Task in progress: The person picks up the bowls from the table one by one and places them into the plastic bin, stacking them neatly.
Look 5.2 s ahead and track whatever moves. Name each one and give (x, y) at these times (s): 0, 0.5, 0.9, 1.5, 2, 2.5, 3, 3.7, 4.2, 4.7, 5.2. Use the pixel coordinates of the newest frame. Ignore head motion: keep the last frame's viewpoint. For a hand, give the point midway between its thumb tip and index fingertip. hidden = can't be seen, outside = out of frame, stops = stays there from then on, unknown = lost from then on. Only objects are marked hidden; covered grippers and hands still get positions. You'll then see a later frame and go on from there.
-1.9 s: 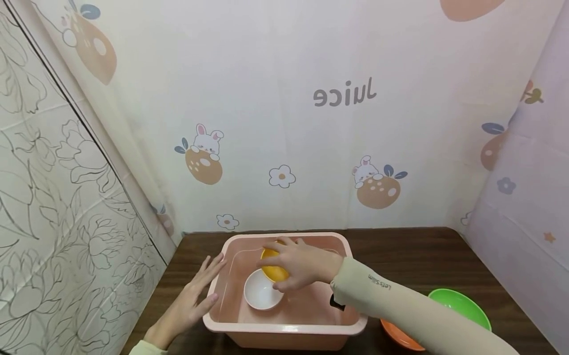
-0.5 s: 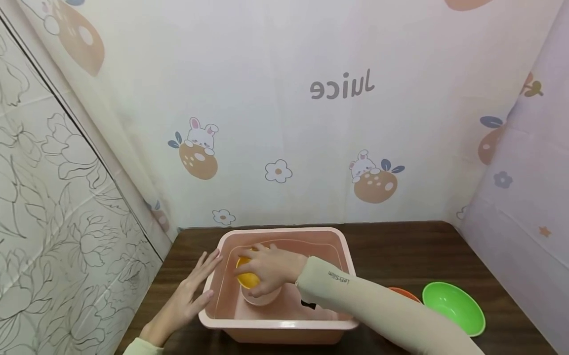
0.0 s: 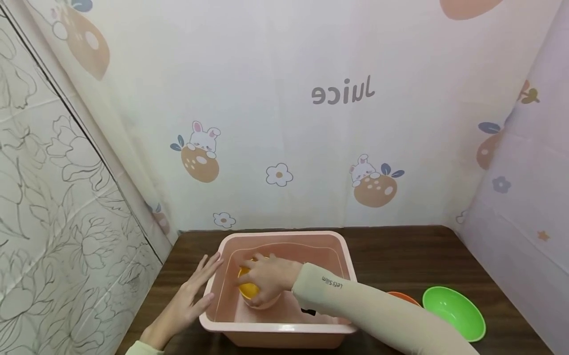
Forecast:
right hand: (248, 297) (251, 302) (250, 305) (252, 306) (251, 306) (252, 309) (252, 309) (251, 307) (252, 297) (257, 281) (283, 255)

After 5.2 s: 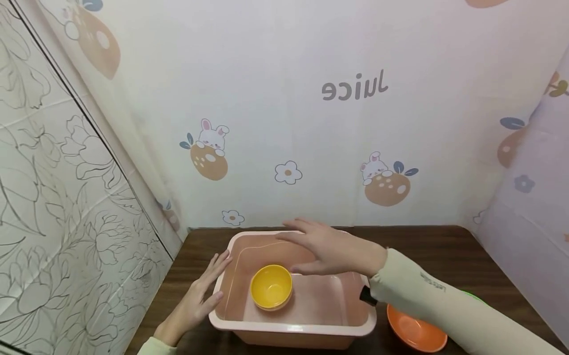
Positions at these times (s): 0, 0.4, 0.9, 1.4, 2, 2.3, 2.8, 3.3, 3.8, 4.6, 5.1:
orange bowl: (416, 325) (416, 325) (416, 325) (416, 325) (416, 325) (416, 325) (416, 325) (416, 325) (416, 325) (410, 320) (405, 307)
right hand: (291, 256) (326, 245) (360, 245) (388, 261) (390, 290) (392, 300) (396, 312) (401, 322) (401, 328) (400, 330) (399, 320)

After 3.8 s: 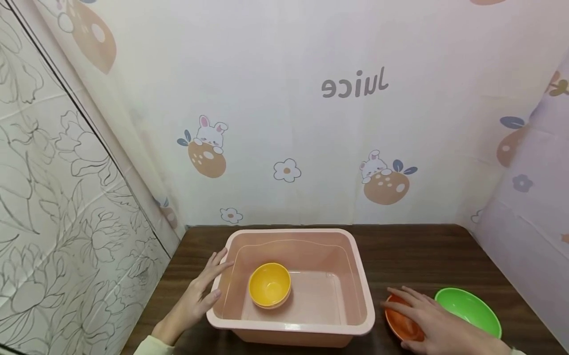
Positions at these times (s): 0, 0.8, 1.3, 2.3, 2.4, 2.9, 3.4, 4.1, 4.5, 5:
orange bowl: (413, 321) (412, 320) (409, 307) (406, 275) (406, 272) (398, 256) (388, 245) (363, 242) (344, 241) (314, 245)
right hand: (399, 327) (398, 328) (397, 319) (398, 287) (397, 283) (389, 267) (379, 258) (355, 253) (336, 254) (308, 259)

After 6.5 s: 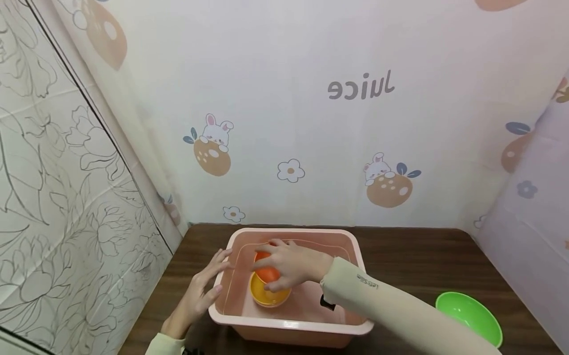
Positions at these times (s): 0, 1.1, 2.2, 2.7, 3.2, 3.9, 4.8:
orange bowl: (272, 264) (268, 276) (268, 280) stops
right hand: (264, 282) (262, 291) (259, 301) (258, 301) (261, 299) (262, 277) (299, 256)

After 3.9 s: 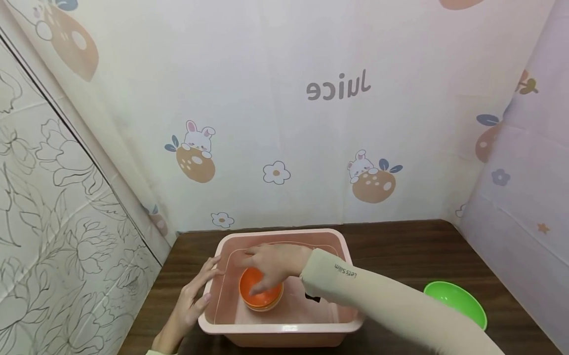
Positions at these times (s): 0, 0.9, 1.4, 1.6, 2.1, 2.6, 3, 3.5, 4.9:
right hand: (251, 281) (285, 257) (330, 245) (345, 245) (387, 256) (412, 273) (423, 289) (432, 301) (437, 308)

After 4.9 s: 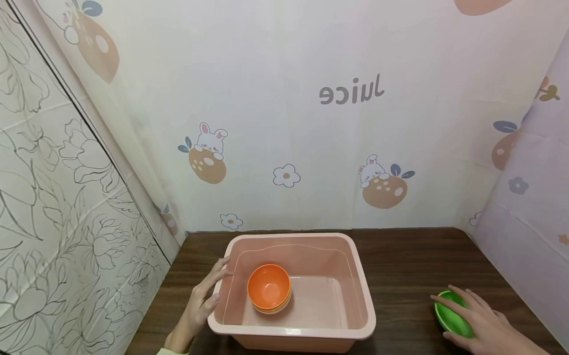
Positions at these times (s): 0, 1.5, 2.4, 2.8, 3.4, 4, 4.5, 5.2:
green bowl: (462, 316) (438, 297) (416, 267) (407, 251) (397, 242) (385, 231) (368, 232) (338, 232)
right hand: (450, 318) (427, 301) (409, 273) (402, 258) (391, 247) (378, 237) (361, 239) (330, 245)

